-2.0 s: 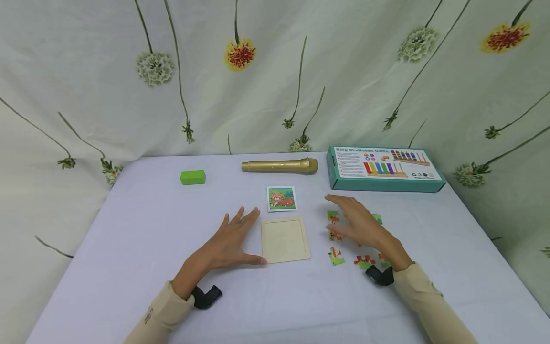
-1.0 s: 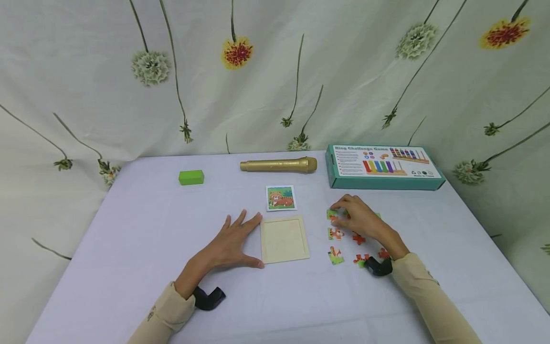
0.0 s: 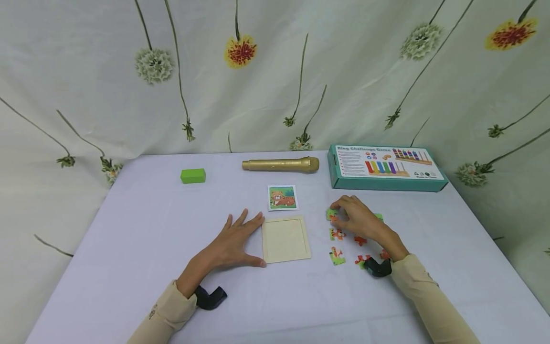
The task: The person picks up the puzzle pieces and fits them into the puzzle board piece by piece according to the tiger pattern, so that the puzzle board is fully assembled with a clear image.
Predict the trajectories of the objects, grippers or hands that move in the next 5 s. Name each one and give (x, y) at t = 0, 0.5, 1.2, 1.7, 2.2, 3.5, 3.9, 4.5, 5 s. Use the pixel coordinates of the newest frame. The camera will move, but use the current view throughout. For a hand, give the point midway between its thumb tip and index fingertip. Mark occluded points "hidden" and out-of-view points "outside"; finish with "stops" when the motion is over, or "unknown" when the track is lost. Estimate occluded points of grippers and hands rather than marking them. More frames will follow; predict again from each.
green and orange corner puzzle piece: (332, 215) (313, 218) (280, 227) (272, 227) stops
right hand: (320, 216) (301, 218) (270, 229) (261, 229) (260, 229) (260, 229) (284, 225) (327, 209) (340, 213)

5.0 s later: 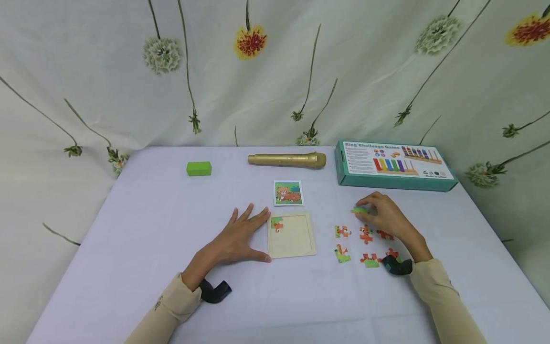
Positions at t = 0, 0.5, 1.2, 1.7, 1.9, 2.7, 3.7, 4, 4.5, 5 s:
green and orange edge puzzle piece: (360, 211) (359, 211) (356, 210) (333, 209) (322, 211) (291, 218) stops
right hand: (346, 211) (346, 210) (340, 209) (321, 208) (310, 208) (281, 217) (279, 218) stops

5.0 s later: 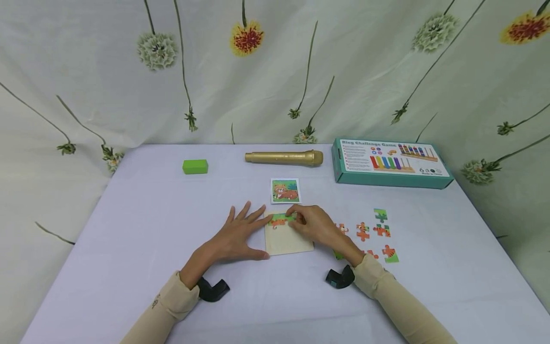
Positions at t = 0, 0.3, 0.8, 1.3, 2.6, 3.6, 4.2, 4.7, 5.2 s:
green and teal corner puzzle piece: (380, 215) (380, 215) (380, 215) (380, 215) (380, 215) (382, 213) (383, 210) (383, 209) (370, 206)
right hand: (277, 220) (276, 221) (275, 222) (274, 221) (365, 207) (369, 214) (371, 207) (371, 207) (360, 205)

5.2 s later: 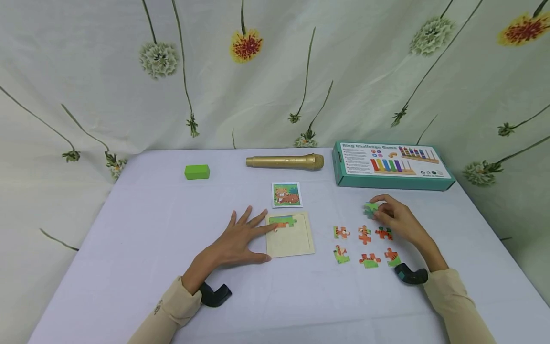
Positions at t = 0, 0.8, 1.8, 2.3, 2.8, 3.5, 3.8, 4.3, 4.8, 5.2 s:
green and teal corner puzzle piece: (371, 208) (343, 204) (307, 217) (299, 219) stops
right hand: (361, 207) (333, 202) (297, 213) (290, 216) stops

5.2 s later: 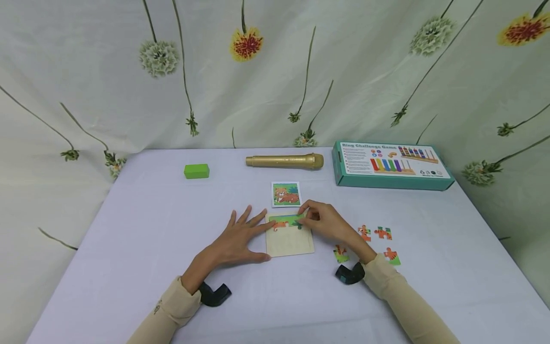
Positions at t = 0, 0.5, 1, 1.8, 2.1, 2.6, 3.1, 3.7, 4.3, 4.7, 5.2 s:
tiger face puzzle piece: hidden hidden (340, 231) (337, 231) (337, 230) (337, 229) (336, 222) (331, 221) (314, 224) (305, 228) (300, 230)
right hand: (288, 217) (310, 218) (328, 227) (325, 232) (325, 230) (326, 230) (323, 226) (319, 217) (302, 219) (292, 227) (290, 228)

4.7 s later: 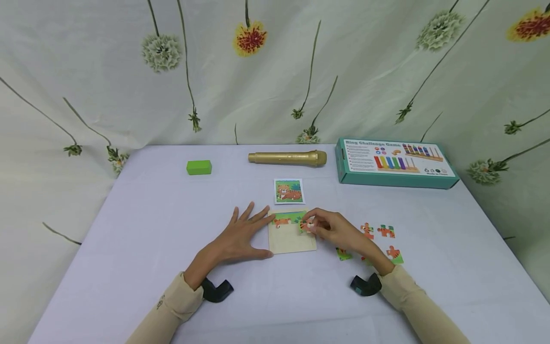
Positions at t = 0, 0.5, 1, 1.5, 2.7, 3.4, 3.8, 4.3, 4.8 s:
tiger face puzzle piece: (308, 226) (302, 227) (297, 230) (291, 230) (280, 230) stops
right hand: (295, 224) (293, 225) (289, 229) (282, 228) (272, 229) stops

